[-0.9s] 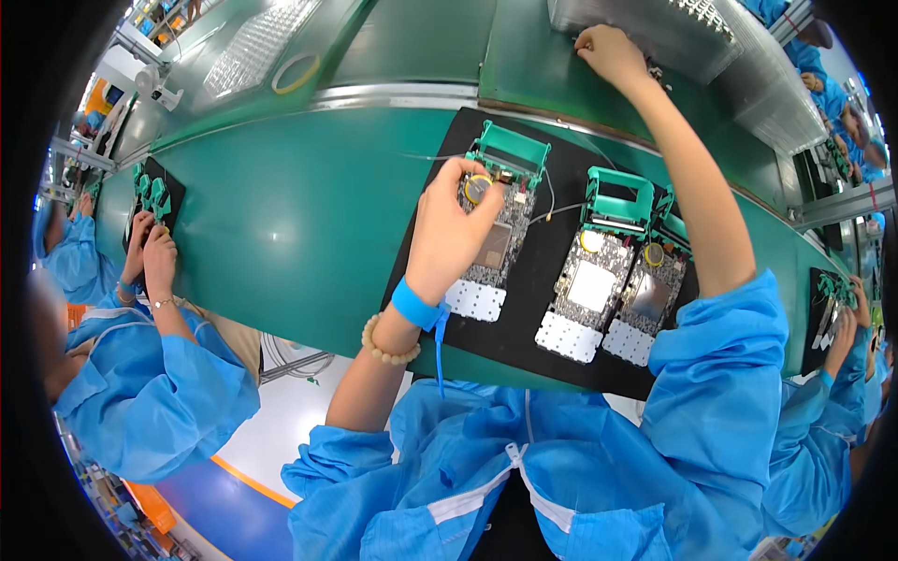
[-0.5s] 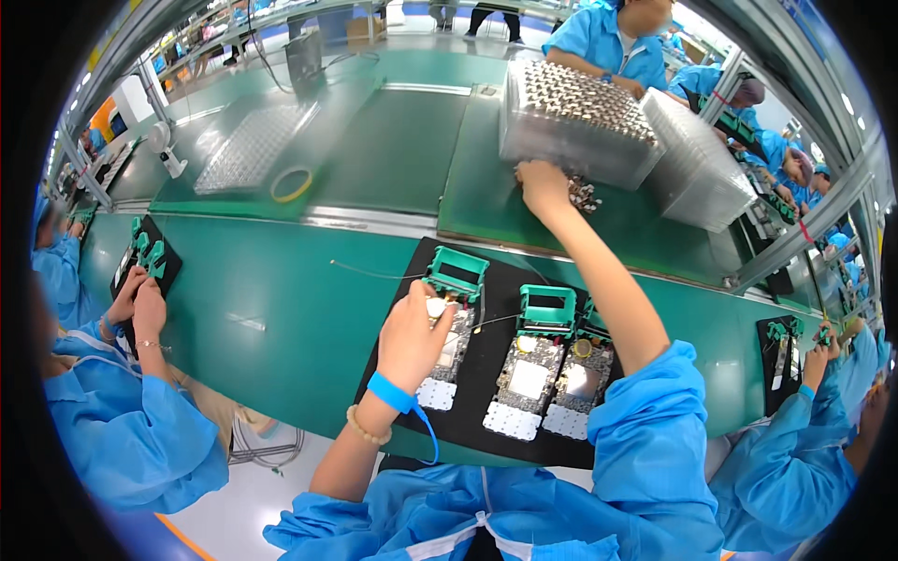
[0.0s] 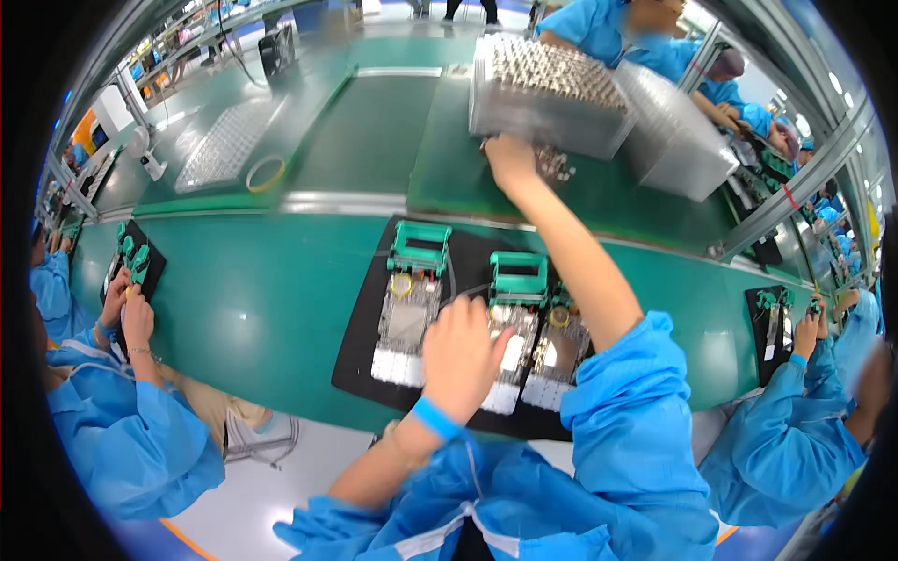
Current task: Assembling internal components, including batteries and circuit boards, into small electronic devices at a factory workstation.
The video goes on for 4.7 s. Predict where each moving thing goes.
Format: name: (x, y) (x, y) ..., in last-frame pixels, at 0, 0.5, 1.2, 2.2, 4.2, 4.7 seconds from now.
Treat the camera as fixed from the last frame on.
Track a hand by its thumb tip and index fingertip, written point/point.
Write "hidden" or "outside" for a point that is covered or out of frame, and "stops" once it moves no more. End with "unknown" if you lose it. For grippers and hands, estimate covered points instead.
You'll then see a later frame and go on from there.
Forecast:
circuit board with green bracket: (511, 334) (509, 323) (499, 312) (497, 316) (498, 303) (498, 303)
circuit board with green bracket: (558, 351) (558, 351) (558, 351) (558, 351) (571, 336) (571, 338)
small metal component: hidden (509, 139) (514, 256) (510, 268) hidden hidden
left hand: (504, 330)/(479, 312) (531, 300)/(498, 284) (503, 282)/(500, 270) (505, 274)/(499, 264) (581, 312)/(570, 293) (581, 313)/(574, 295)
right hand: (497, 152)/(496, 151) (514, 133)/(512, 129) (517, 260)/(508, 251) (520, 276)/(507, 262) (592, 291)/(587, 278) (593, 292)/(591, 283)

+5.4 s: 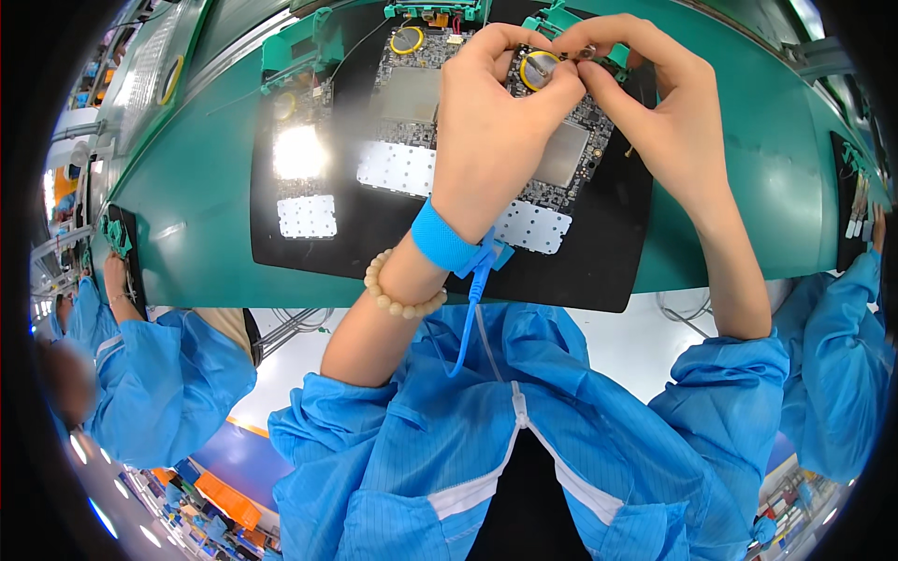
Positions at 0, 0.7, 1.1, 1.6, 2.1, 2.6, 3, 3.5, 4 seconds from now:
black work tray: (449, 161) (449, 148) (641, 161) (792, 188) (810, 225) (810, 225) hidden hidden hidden
circuit board with green bracket: (300, 133) (302, 131) (542, 113) (765, 161) (767, 132) hidden hidden hidden hidden
circuit board with green bracket: (414, 87) (416, 79) (660, 100) (806, 163) (801, 149) hidden hidden hidden hidden
circuit board with green bracket: (558, 140) (551, 130) (742, 168) (838, 184) (830, 178) hidden hidden hidden hidden
left hand: (574, 74)/(553, 65) (262, 185)/(248, 162) (464, 188)/(452, 149) (679, 255)/(659, 181) (219, 241)/(197, 233) (221, 241)/(205, 236) (226, 228)/(214, 226) (222, 228)/(214, 229) (220, 239)/(215, 241)
right hand: (592, 72)/(572, 49) (626, 212)/(667, 172) (763, 220)/(781, 191) (814, 212)/(827, 188) outside outside outside outside outside

